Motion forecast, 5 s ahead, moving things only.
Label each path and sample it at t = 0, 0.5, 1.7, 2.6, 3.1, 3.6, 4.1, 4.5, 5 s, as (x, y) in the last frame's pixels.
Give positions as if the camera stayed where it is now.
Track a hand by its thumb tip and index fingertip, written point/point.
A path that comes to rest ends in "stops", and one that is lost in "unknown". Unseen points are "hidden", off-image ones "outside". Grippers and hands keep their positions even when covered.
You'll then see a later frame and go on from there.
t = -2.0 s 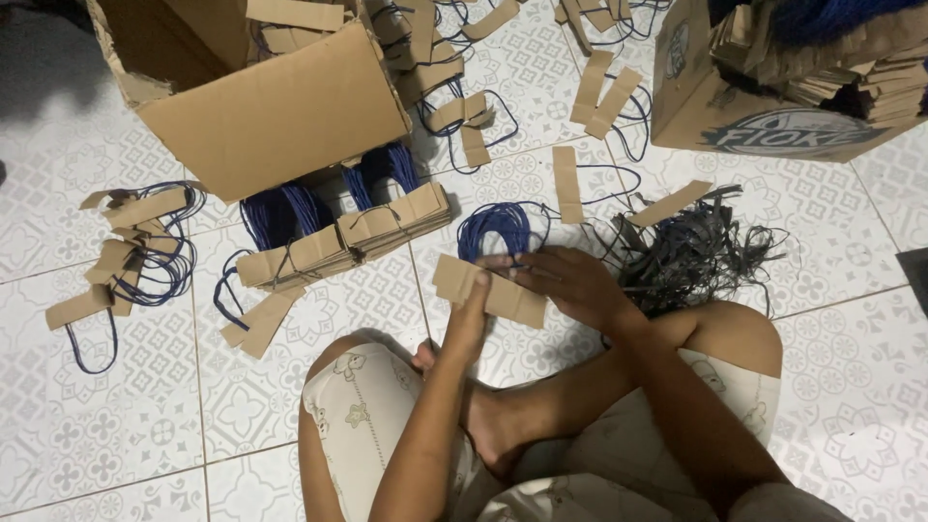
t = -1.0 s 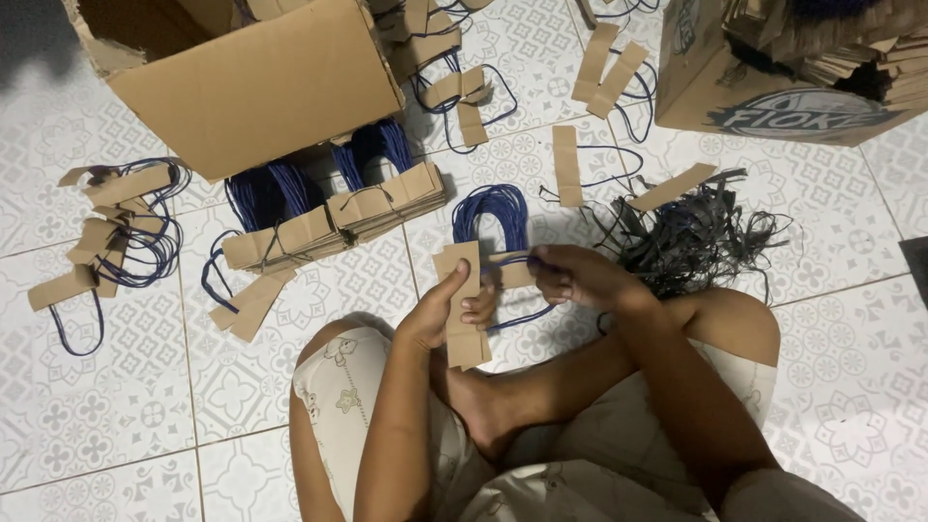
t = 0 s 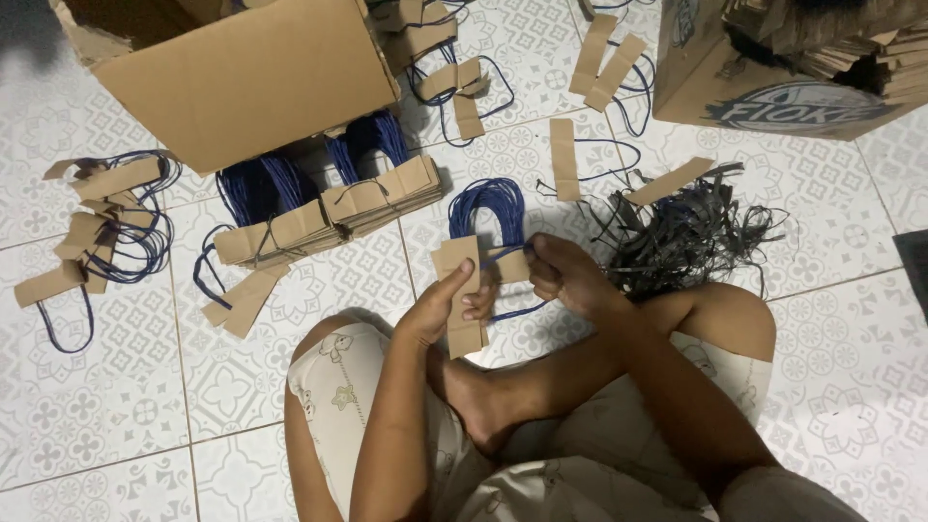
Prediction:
bunch of blue cord handles with cardboard strips: (465, 294) (477, 266) (498, 263) (495, 255) stops
left hand: (470, 259)/(492, 290) (467, 238)/(488, 236) (471, 273)/(454, 250) (509, 290)/(498, 251) (519, 290)/(497, 251) (511, 291)/(496, 252) (509, 290)/(497, 252) (508, 287)/(496, 250) (477, 242)/(441, 227)
right hand: (544, 238)/(528, 262) (498, 302)/(521, 242) (526, 282)/(527, 253) (529, 283)/(530, 242) (521, 291)/(527, 245) (531, 282)/(529, 247) (530, 271)/(543, 230) (539, 237)/(537, 236) (557, 215)/(550, 235)

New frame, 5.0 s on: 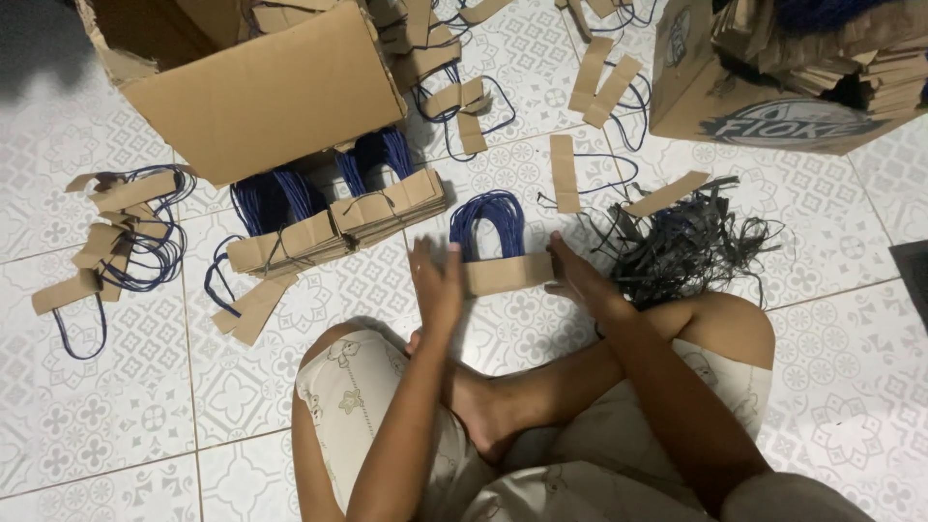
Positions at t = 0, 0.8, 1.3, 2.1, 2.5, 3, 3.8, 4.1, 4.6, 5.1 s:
blue cord handle with cardboard strip: (567, 173) (567, 173) (567, 173) (588, 149) (507, 271) (502, 277) (491, 278) stops
left hand: (475, 251)/(440, 237) (443, 249)/(443, 259) (517, 278)/(498, 242) (530, 287)/(490, 238) (494, 307)/(468, 253) (483, 289)/(476, 267) (467, 273)/(452, 270) (468, 280)/(448, 273) (471, 289)/(450, 277) (462, 277)/(451, 284)
right hand: (554, 225)/(548, 245) (536, 223)/(534, 246) (557, 206)/(571, 200) (595, 186)/(611, 171) (551, 253)/(550, 254) (541, 267)/(530, 268) (512, 289)/(510, 280) stops

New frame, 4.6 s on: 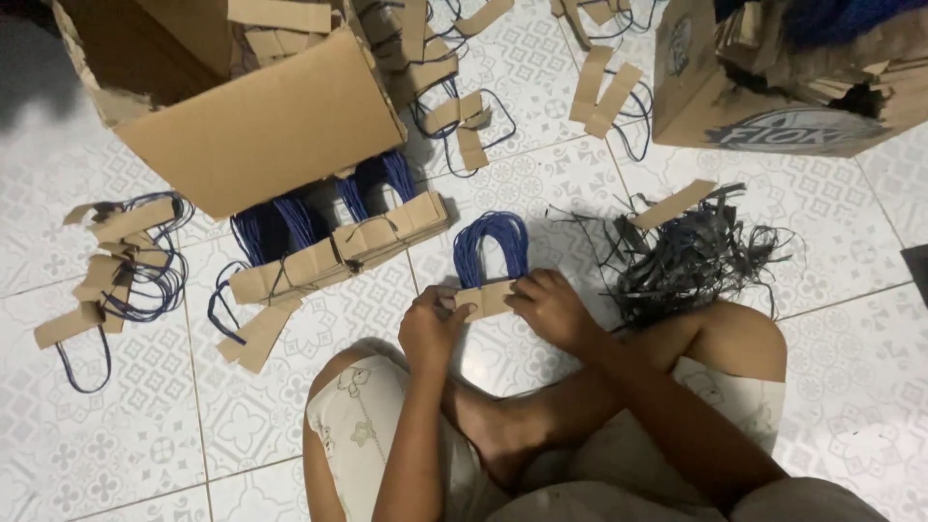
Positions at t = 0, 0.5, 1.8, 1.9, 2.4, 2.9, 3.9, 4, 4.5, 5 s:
blue cord handle with cardboard strip: (613, 100) (613, 100) (613, 100) (613, 100) (613, 100) (613, 100) (487, 174) (462, 232) (460, 280) (488, 295)
left hand: (473, 310)/(452, 299) (464, 298)/(454, 305) (536, 300)/(516, 269) (551, 309)/(522, 271) (533, 308)/(505, 293) (532, 314)/(510, 284) (503, 277)/(473, 242) (477, 270)/(457, 244) (477, 285)/(476, 280) (500, 307)/(497, 309)
right hand: (512, 309)/(511, 304) (513, 308)/(511, 304) (533, 268)/(535, 248) (529, 268)/(521, 258) (496, 266)/(497, 248) (488, 250)/(482, 238) (574, 228)/(560, 220) (570, 256)/(551, 256) (553, 278)/(543, 259) (572, 252)/(561, 252)

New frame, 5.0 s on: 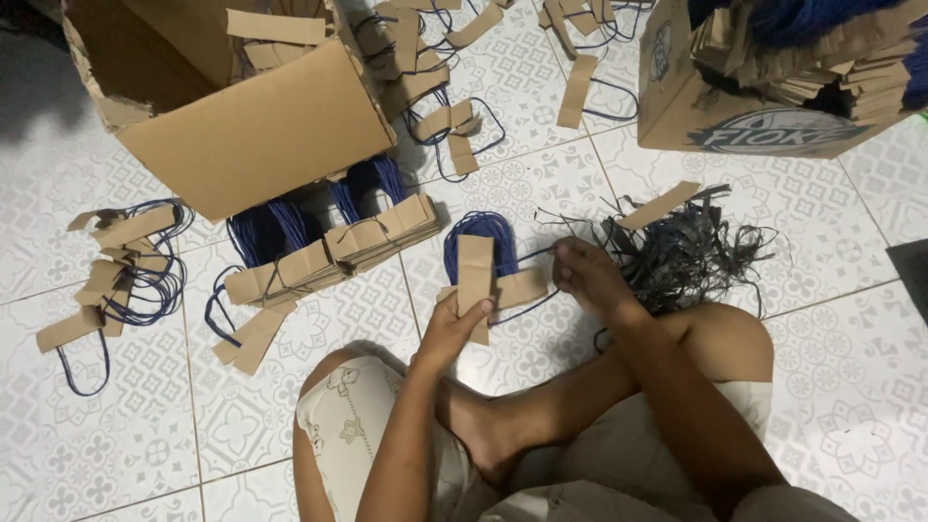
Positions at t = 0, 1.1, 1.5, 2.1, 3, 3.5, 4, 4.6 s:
blue cord handle with cardboard strip: (477, 287) (491, 307) (498, 304) (506, 336) (504, 312) (497, 291) (497, 293) hidden
left hand: (489, 300)/(487, 302) (508, 293)/(497, 287) (475, 299)/(472, 297) (464, 315)/(462, 301) (478, 314)/(475, 285) (470, 300)/(456, 288) (495, 307)/(490, 276) (489, 290)/(492, 278)
right hand: (562, 247)/(552, 248) (519, 295)/(525, 291) (527, 287)/(530, 285) (523, 311)/(522, 302) (527, 302)/(532, 289) (533, 279)/(534, 259) (522, 285)/(513, 275) (533, 307)/(527, 268)

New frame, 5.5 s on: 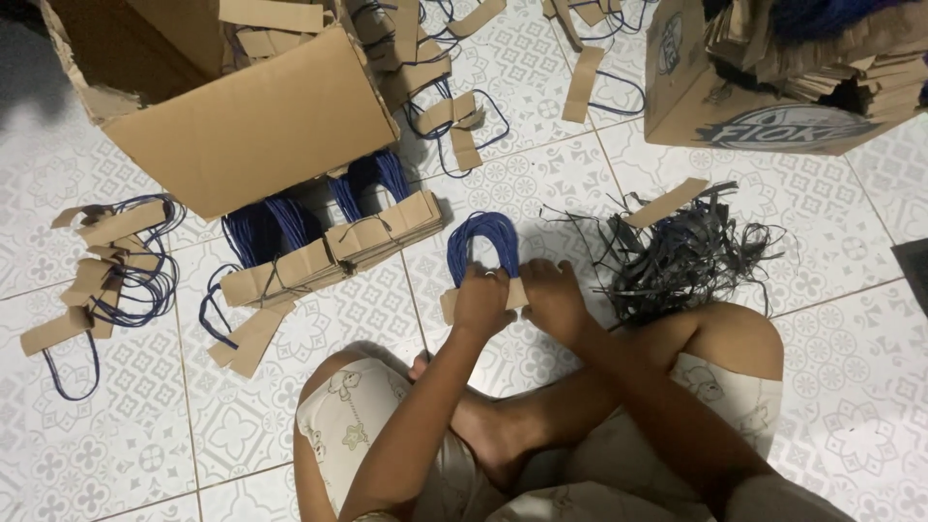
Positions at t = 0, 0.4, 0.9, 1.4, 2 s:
right hand: (527, 313)/(524, 271) (526, 296)/(525, 272) (527, 304)/(524, 281) (522, 321)/(525, 276) (555, 163)/(563, 148)

